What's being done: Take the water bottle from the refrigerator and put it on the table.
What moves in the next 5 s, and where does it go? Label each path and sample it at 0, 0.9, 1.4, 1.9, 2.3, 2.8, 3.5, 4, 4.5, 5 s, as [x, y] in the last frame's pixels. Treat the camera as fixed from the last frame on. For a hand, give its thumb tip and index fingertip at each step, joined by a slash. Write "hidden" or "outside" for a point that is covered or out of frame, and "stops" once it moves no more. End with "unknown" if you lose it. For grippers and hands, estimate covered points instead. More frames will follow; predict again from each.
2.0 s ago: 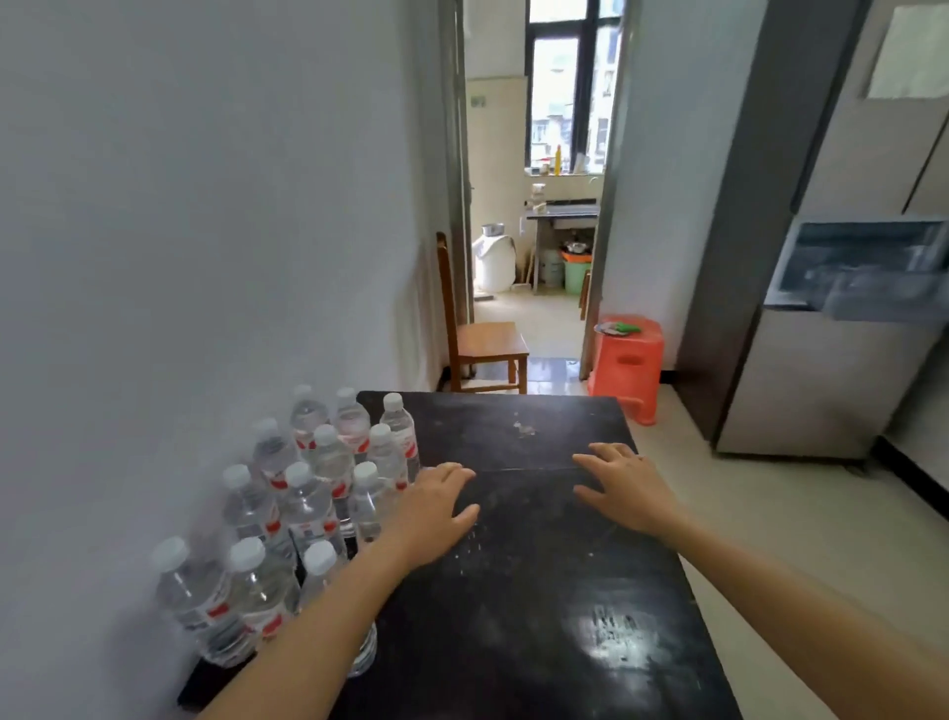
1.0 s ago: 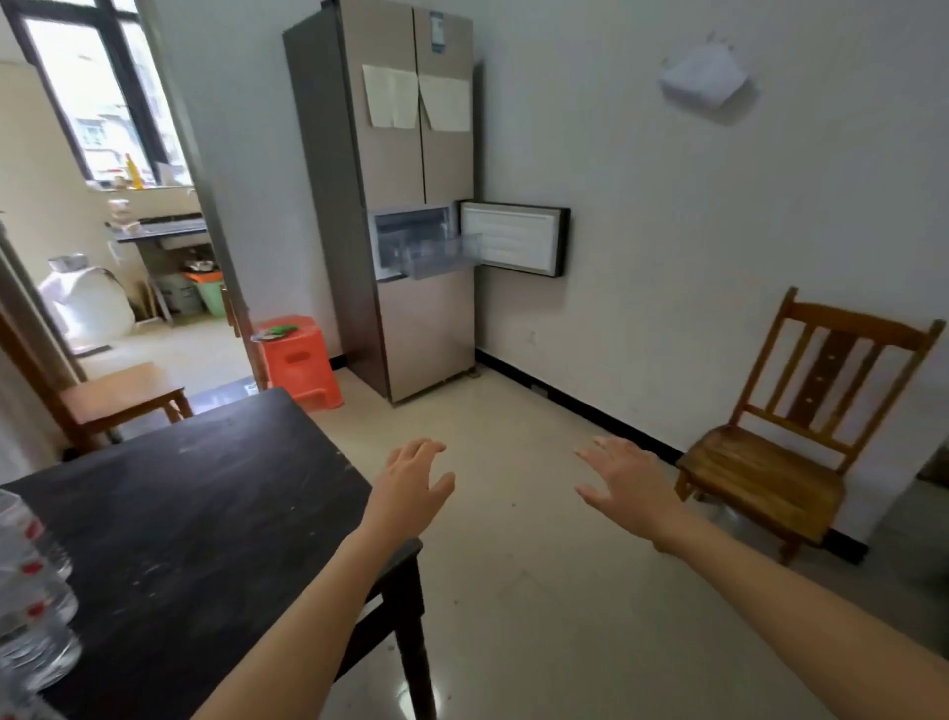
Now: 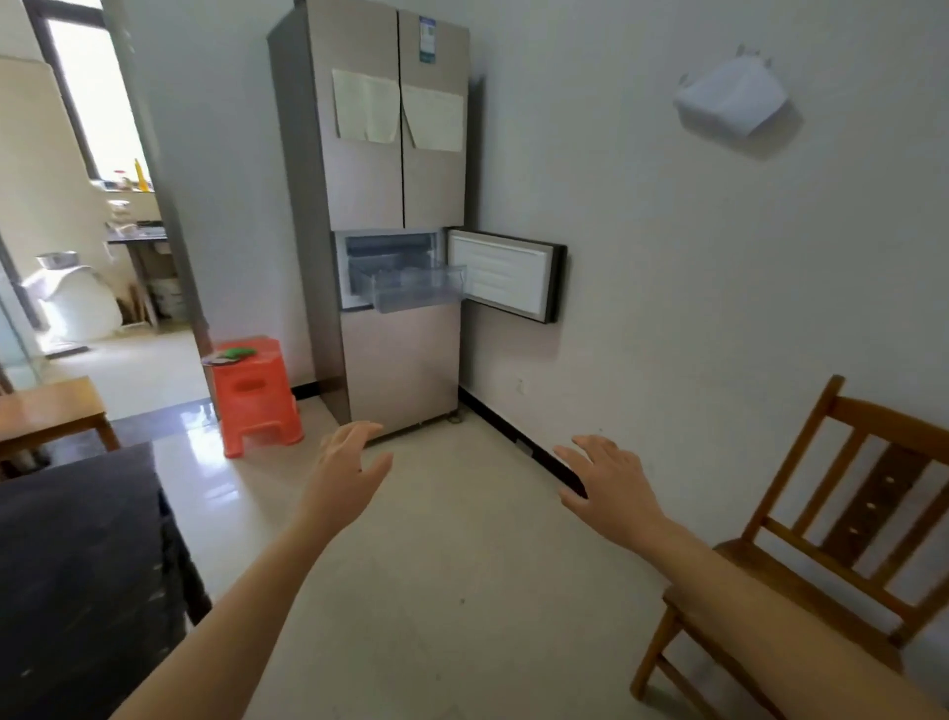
blue-label water bottle: hidden hidden [396, 277] [396, 277] [396, 277] [396, 277] [396, 277] [396, 277] [398, 288] [392, 305]
left hand: [386, 453]/[381, 425] [428, 313]/[423, 304] [395, 292]/[391, 286] [411, 273]/[408, 270] [423, 254]/[420, 251] [412, 255]/[409, 253] [392, 274]/[390, 277] [390, 277]/[386, 281] [396, 276]/[390, 284] [391, 289]/[371, 298]
right hand: [557, 481]/[554, 438] [531, 323]/[532, 308] [477, 297]/[475, 286] [470, 281]/[468, 272] [468, 258]/[468, 250] [441, 252]/[437, 245] [419, 273]/[414, 269] [410, 280]/[405, 268] [409, 289]/[408, 289] [407, 276]/[408, 276]

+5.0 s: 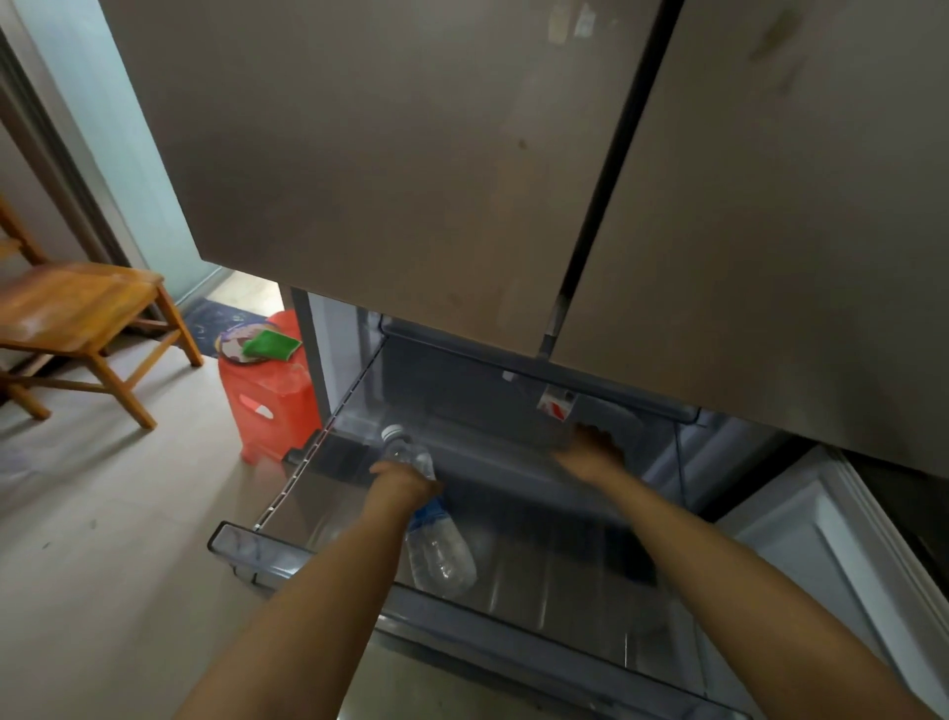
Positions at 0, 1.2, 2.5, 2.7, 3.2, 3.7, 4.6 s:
blue-label water bottle: [426, 514] [424, 515] [418, 434] [389, 411] [71, 378] outside hidden
red-label water bottle: [575, 408] [545, 507] [576, 490] [555, 470] [393, 380] outside hidden
left hand: [441, 475]/[369, 469] [443, 495]/[387, 476] [447, 444]/[406, 377] [417, 428]/[371, 350] [110, 383]/outside unknown
right hand: [543, 446]/[566, 431] [540, 547]/[571, 513] [552, 479]/[595, 418] [527, 472]/[566, 392] [368, 383]/[395, 253] outside unknown

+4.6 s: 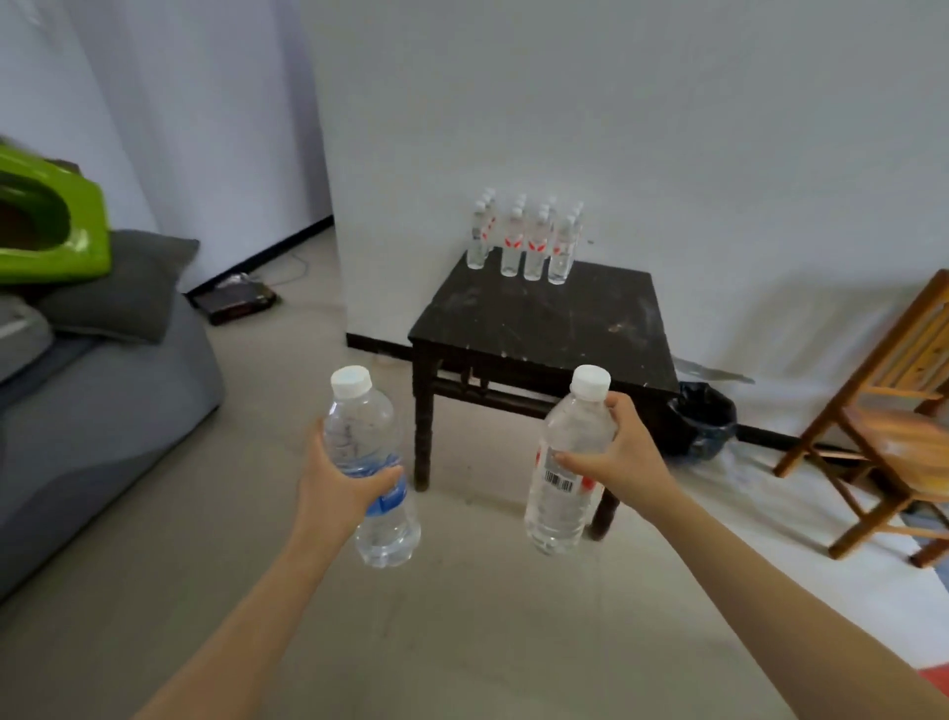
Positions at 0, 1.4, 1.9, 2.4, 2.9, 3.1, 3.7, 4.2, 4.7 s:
blue-label water bottle: [371, 471] [260, 252] [370, 245] [432, 245] [473, 256] [479, 261] [474, 265] [470, 252] [470, 252]
red-label water bottle: [569, 463] [362, 266] [438, 267] [477, 268] [498, 273] [505, 272] [513, 264] stops
left hand: [402, 475]/[351, 418] [269, 241]/[246, 212] [377, 235]/[367, 212] [431, 233]/[432, 216] [467, 243]/[474, 228] [472, 250]/[479, 232] [465, 255]/[473, 238] [463, 243]/[469, 218] [457, 233]/[465, 209]
right hand: [550, 456]/[584, 397] [339, 242]/[361, 221] [420, 244]/[445, 232] [461, 242]/[490, 239] [485, 245]/[512, 244] [493, 244]/[519, 243] [497, 242]/[522, 240] [497, 244]/[529, 241] [494, 248]/[521, 235]

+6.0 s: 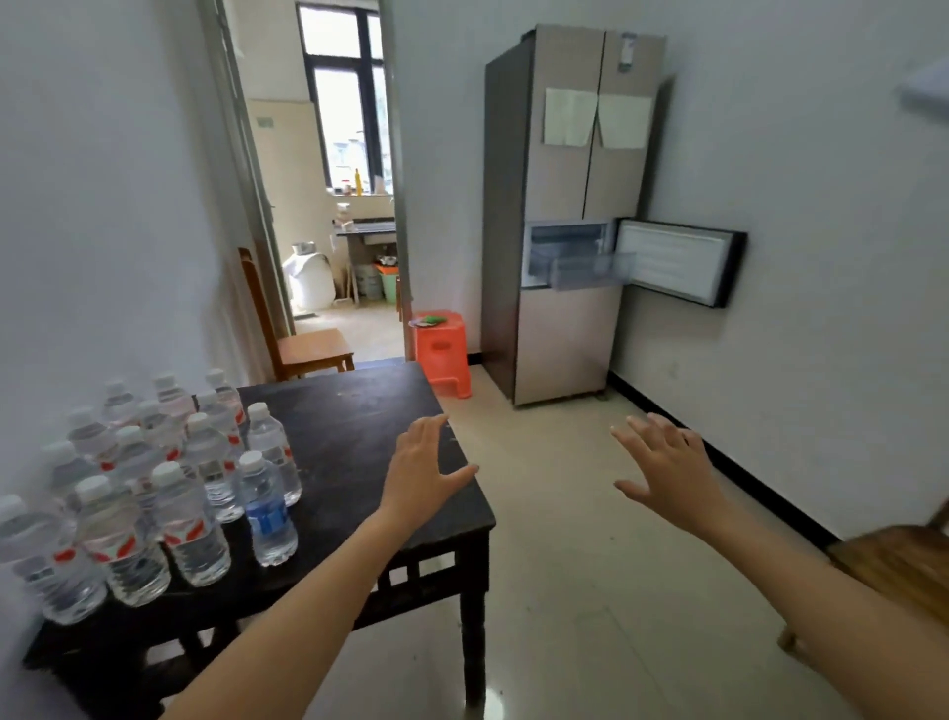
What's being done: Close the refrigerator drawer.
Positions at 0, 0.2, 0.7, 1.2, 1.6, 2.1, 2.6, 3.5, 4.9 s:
left hand: [476, 461]/[445, 411] [574, 479]/[539, 415] [678, 450]/[646, 393] [679, 358]/[655, 325] [701, 324]/[682, 299] [699, 303]/[681, 284] [656, 285]/[640, 273] [625, 281]/[611, 273] [578, 279]/[565, 265]
right hand: [626, 521]/[620, 442] [752, 553]/[745, 467] [892, 507]/[901, 448] [840, 374]/[845, 338] [849, 339]/[853, 318] [805, 307]/[804, 296] [749, 271]/[744, 261] [670, 272]/[663, 266] [619, 277]/[612, 251]

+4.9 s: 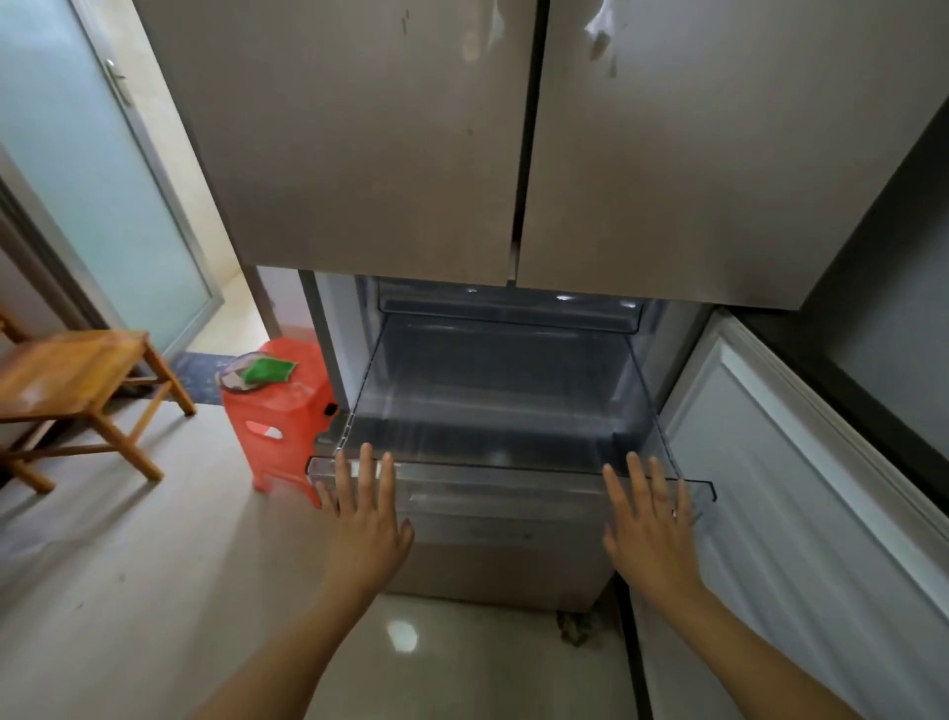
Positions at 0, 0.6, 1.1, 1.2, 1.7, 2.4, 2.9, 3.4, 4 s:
clear plastic refrigerator drawer: [504, 445] [507, 418] [505, 413] [506, 400] [501, 380] [499, 363] [488, 365] stops
small refrigerator door with white lining: [808, 520] [808, 520] [808, 520] [808, 520] [808, 520] [808, 520] [808, 520] [808, 520] outside
left hand: [406, 533]/[380, 459] [433, 460]/[394, 400] [415, 509]/[387, 417] [421, 460]/[401, 385] [434, 407]/[417, 340] [439, 382]/[426, 325] [485, 411]/[480, 359] [762, 557]/[776, 469] outside
right hand: [606, 552]/[606, 451] [618, 501]/[593, 408] [583, 448]/[588, 422] [578, 445]/[588, 402] [573, 387]/[585, 336] [569, 382]/[569, 334] [617, 468]/[634, 393] outside outside

